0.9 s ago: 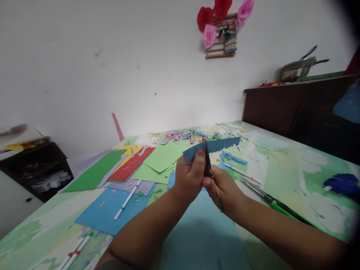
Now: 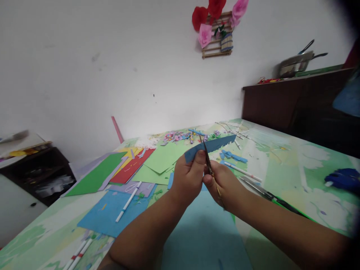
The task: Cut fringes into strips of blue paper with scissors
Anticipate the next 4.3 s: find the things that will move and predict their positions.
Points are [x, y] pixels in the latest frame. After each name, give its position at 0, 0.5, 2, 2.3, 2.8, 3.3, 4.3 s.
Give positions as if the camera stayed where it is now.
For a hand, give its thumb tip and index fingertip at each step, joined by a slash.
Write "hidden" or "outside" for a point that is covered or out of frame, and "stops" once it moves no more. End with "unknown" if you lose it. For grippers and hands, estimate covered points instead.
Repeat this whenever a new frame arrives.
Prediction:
fringed blue paper strip: [211, 146] [212, 145] [195, 132] [199, 133] [197, 136] [196, 136] [194, 135]
gold-handled scissors: [209, 166] [209, 165] [208, 152] [209, 153] [207, 157] [206, 153] [202, 156]
left hand: [203, 150]/[204, 168] [201, 148]/[200, 167] [194, 143]/[194, 156] [194, 145]/[195, 157] [193, 147]/[188, 162] [188, 149]/[186, 163] [187, 151]/[183, 163]
right hand: [201, 177]/[197, 175] [201, 175]/[200, 178] [193, 178]/[205, 158] [195, 181]/[206, 162] [191, 184]/[210, 165] [192, 177]/[215, 160] [185, 178]/[206, 165]

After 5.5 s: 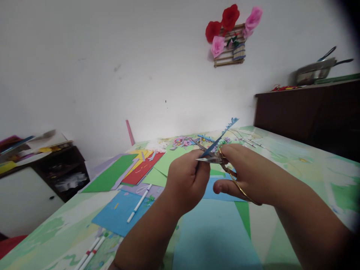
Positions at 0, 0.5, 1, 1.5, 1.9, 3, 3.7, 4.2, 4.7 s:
fringed blue paper strip: [215, 143] [214, 142] [216, 143] [214, 140] [220, 143] [212, 140] [209, 151] [205, 138] [214, 144]
left hand: [206, 159]/[208, 176] [205, 158]/[203, 179] [206, 159]/[206, 170] [204, 154]/[204, 170] [206, 155]/[205, 171] [204, 152]/[202, 167] [205, 159]/[197, 171] [200, 153]/[200, 163] [206, 157]/[201, 170]
right hand: [209, 187]/[222, 167] [207, 183]/[229, 172] [209, 179]/[234, 168] [211, 178]/[227, 167] [212, 182]/[229, 171] [209, 178]/[221, 169] [205, 185]/[224, 169] [205, 174]/[226, 166] [209, 180]/[226, 172]

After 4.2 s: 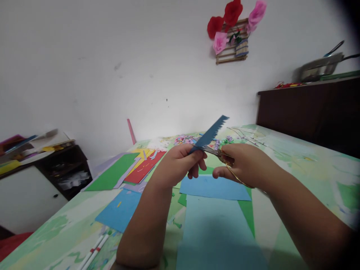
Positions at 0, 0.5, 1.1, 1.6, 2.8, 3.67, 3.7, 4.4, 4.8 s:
fringed blue paper strip: [209, 136] [218, 142] [219, 146] [219, 142] [228, 151] [229, 142] [228, 142] [226, 141] [221, 133]
gold-handled scissors: [223, 157] [226, 163] [224, 166] [225, 161] [229, 165] [230, 164] [230, 164] [228, 168] [230, 163]
left hand: [204, 151]/[203, 161] [209, 155]/[204, 168] [205, 160]/[205, 172] [211, 160]/[209, 171] [214, 165]/[213, 180] [210, 162]/[211, 178] [210, 162]/[211, 178] [208, 161]/[203, 184] [206, 157]/[201, 176]
right hand: [208, 173]/[230, 165] [212, 179]/[229, 170] [209, 185]/[229, 175] [213, 185]/[224, 167] [217, 187]/[237, 172] [220, 186]/[233, 171] [220, 186]/[233, 172] [215, 191]/[235, 176] [219, 189]/[237, 171]

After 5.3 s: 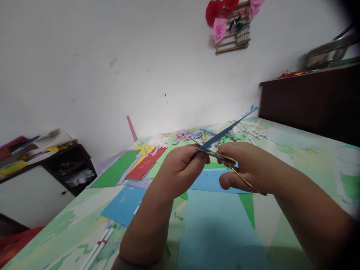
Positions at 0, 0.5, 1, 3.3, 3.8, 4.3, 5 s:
fringed blue paper strip: [222, 133] [229, 135] [224, 133] [214, 130] [215, 129] [224, 125] [219, 125]
gold-handled scissors: [226, 160] [228, 159] [227, 160] [217, 148] [217, 145] [225, 144] [224, 151]
left hand: [204, 155]/[201, 171] [211, 155]/[206, 172] [207, 153]/[209, 167] unknown
right hand: [213, 182]/[229, 168] [216, 188]/[235, 166] [214, 184]/[227, 166] [206, 156]/[223, 159] [208, 155]/[225, 158] [213, 154]/[228, 156] [213, 161]/[229, 161]

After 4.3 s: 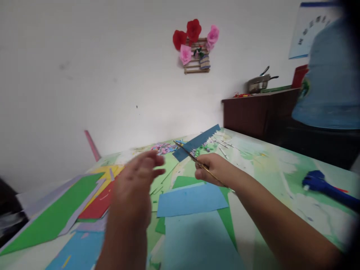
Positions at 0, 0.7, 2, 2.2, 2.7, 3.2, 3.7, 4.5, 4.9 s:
fringed blue paper strip: [196, 142] [191, 145] [192, 145] [193, 146] [194, 147] [192, 148] [196, 151] [197, 152] [200, 152]
gold-handled scissors: [199, 162] [199, 170] [197, 179] [197, 179] [198, 182] [196, 181] [194, 181] [197, 187] [194, 182]
left hand: [150, 156]/[153, 153] [183, 162]/[181, 165] [176, 168]/[181, 181] [174, 169]/[179, 183] [175, 172]/[179, 190] [175, 171]/[178, 185] [172, 168]/[173, 185] [175, 174]/[181, 191] [171, 168]/[173, 183]
right hand: [188, 175]/[203, 174] [189, 184]/[205, 180] [182, 199]/[198, 188] [185, 198]/[199, 188] [198, 202]/[199, 193] [193, 199]/[196, 195] [182, 202]/[199, 189] [196, 216]/[200, 195] [177, 205]/[197, 190]

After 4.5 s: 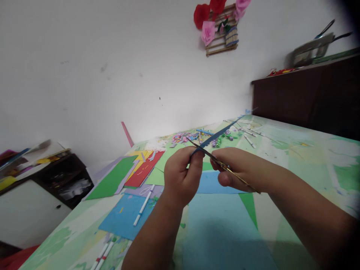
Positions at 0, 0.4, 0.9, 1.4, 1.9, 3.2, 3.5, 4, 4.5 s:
gold-handled scissors: [220, 164] [216, 161] [218, 161] [217, 160] [214, 162] [215, 163] [214, 165] [212, 164] [214, 161]
left hand: [199, 151]/[205, 165] [196, 146]/[198, 159] [198, 146]/[201, 160] [198, 150]/[202, 165] [203, 150]/[201, 164] stops
right hand: [219, 181]/[222, 173] [201, 176]/[219, 170] [209, 177]/[216, 168] [202, 175]/[214, 164] [200, 178]/[212, 169] [207, 177]/[214, 170] [207, 181]/[214, 171] [204, 184]/[211, 168] [195, 172]/[215, 166]

